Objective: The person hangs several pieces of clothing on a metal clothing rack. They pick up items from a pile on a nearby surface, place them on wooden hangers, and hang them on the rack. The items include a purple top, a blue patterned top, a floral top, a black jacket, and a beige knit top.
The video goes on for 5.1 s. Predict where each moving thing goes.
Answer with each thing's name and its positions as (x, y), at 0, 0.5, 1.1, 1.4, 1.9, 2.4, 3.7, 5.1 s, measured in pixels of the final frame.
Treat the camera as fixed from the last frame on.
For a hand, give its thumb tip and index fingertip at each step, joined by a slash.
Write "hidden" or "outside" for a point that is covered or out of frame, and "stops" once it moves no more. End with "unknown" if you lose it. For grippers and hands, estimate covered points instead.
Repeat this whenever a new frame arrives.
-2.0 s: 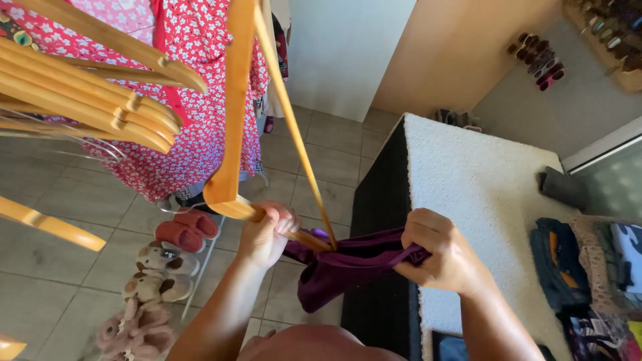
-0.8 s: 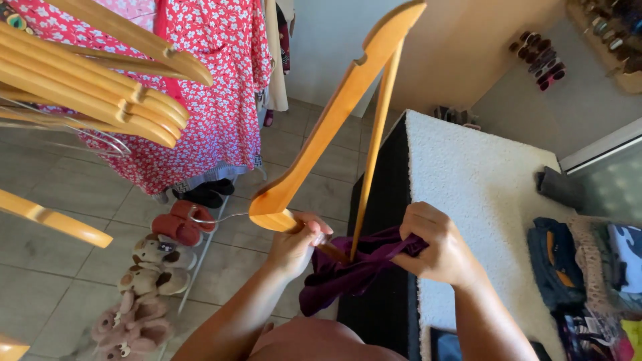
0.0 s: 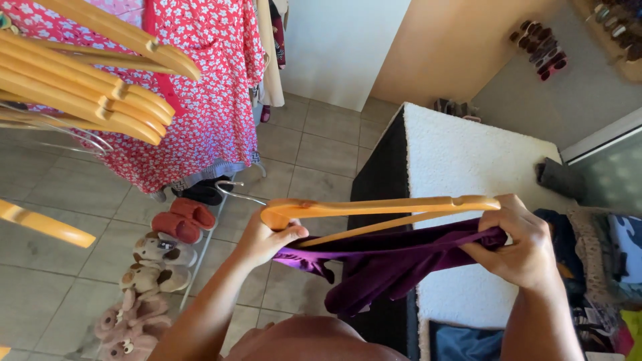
purple velvet top: (391, 263) (353, 255) (318, 264) (295, 252) (320, 238) (329, 232) (342, 229) (231, 90)
wooden hanger: (311, 216) (289, 197) (309, 217) (310, 207) (338, 197) (358, 176) (370, 177) outside
left hand: (308, 231)/(295, 232) (276, 195)/(263, 192) (287, 206)/(282, 206) (282, 198)/(278, 194) (267, 193)/(251, 175) (273, 189)/(265, 186) (298, 195)/(290, 188) (77, 264)/(62, 252)
right hand: (458, 239)/(478, 233) (462, 237)/(458, 231) (386, 221)/(379, 222) (373, 217)/(365, 206) (381, 203)/(378, 192) (399, 189)/(394, 184) (390, 186)/(394, 172) (233, 13)/outside

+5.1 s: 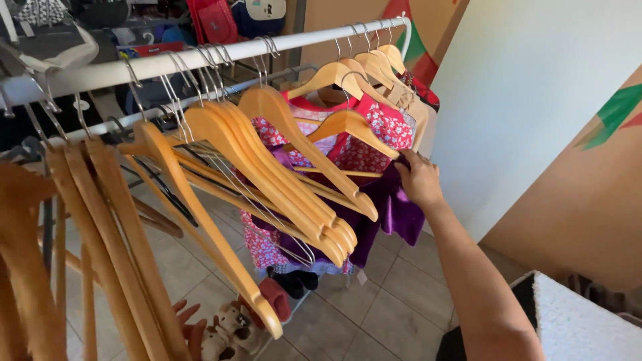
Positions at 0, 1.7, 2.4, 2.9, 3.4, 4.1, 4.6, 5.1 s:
purple velvet top: (366, 213) (306, 176) stops
wooden hanger: (343, 132) (298, 77) stops
wooden hanger: hidden (286, 111) (286, 114) (342, 191) (394, 350) outside outside outside
right hand: (398, 165)/(399, 150) (333, 158)/(322, 153) (331, 146)/(317, 145) (405, 224)/(391, 226) outside outside outside outside

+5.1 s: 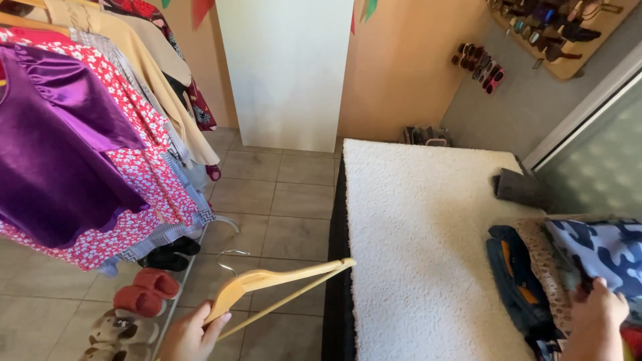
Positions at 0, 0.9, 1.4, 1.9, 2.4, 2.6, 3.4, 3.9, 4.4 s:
wooden hanger: (251, 291) (255, 297) (226, 297) (196, 291) (186, 291) (195, 297) (181, 284) (160, 291) (163, 290)
blue camouflage top: (602, 256) (421, 328) (424, 325) (376, 302) (146, 303) (188, 330) (156, 351) outside outside
left hand: (225, 318)/(219, 315) (231, 318)/(223, 314) (207, 328)/(200, 332) (199, 321)/(186, 335) (205, 306)/(204, 306) (209, 313)/(216, 302) (199, 322)/(174, 324) (190, 311)/(162, 320) (179, 326)/(151, 336)
right hand: (605, 278)/(597, 273) (451, 350)/(456, 351) (456, 325)/(477, 324) (386, 269)/(397, 274) (265, 270)/(272, 287) (281, 265)/(279, 273) (243, 296)/(257, 313) (192, 334)/(210, 316) (219, 332)/(227, 310)

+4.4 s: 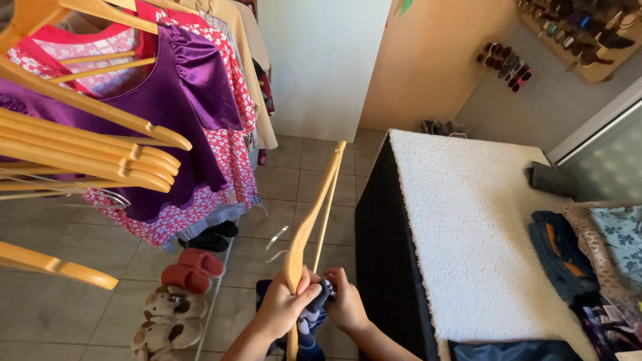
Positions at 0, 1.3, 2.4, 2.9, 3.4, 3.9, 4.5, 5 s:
wooden hanger: (300, 256) (298, 252) (294, 206) (293, 228) (261, 215) (237, 199) (230, 227) (273, 291)
blue camouflage top: (301, 321) (339, 277) (310, 294) (323, 298) (337, 267) (322, 269) (304, 293) (317, 308)
left hand: (317, 286)/(299, 294) (317, 281)/(303, 272) (313, 232)/(299, 240) (298, 254)/(284, 254) (261, 251)/(256, 247) (249, 231)/(245, 231) (239, 255)/(239, 247) (250, 313)/(269, 300)
right hand: (320, 298)/(326, 279) (355, 221)/(354, 213) (335, 254)/(325, 251) (357, 253)/(357, 250) (378, 237)/(377, 235) (411, 256)/(405, 248) (390, 242)/(385, 229) (380, 224)/(377, 219)

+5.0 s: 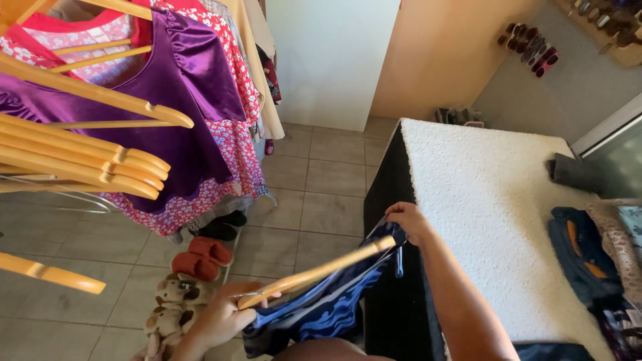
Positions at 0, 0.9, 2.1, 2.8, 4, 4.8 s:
wooden hanger: (276, 289) (281, 268) (358, 238) (352, 221) (358, 190) (359, 189)
blue camouflage top: (321, 306) (302, 293) (311, 287) (315, 285) (335, 263) (343, 266)
left hand: (252, 311)/(272, 299) (260, 286)/(279, 274) (210, 234)/(211, 229) (274, 228)/(269, 224) (266, 213)/(254, 192) (271, 219)/(263, 209)
right hand: (388, 220)/(385, 215) (338, 251)/(331, 235) (391, 245)/(397, 241) (390, 239)/(397, 233) (425, 210)/(434, 206) (415, 209)/(418, 198)

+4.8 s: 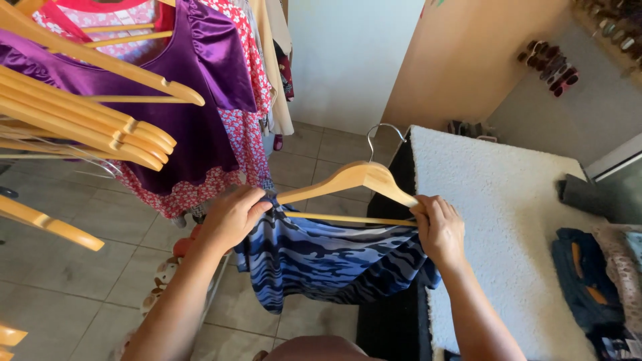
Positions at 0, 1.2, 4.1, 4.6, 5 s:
wooden hanger: (359, 185) (329, 128) outside stops
blue camouflage top: (336, 259) (314, 224) (145, 142) stops
wooden hanger: (55, 50) (55, 50) outside outside (33, 24)
left hand: (271, 206)/(264, 196) (168, 237)/(167, 240) unknown
right hand: (413, 210)/(417, 199) (387, 156)/(386, 146) (180, 90)/(167, 61) (158, 53)/(146, 30) (199, 82)/(188, 64)

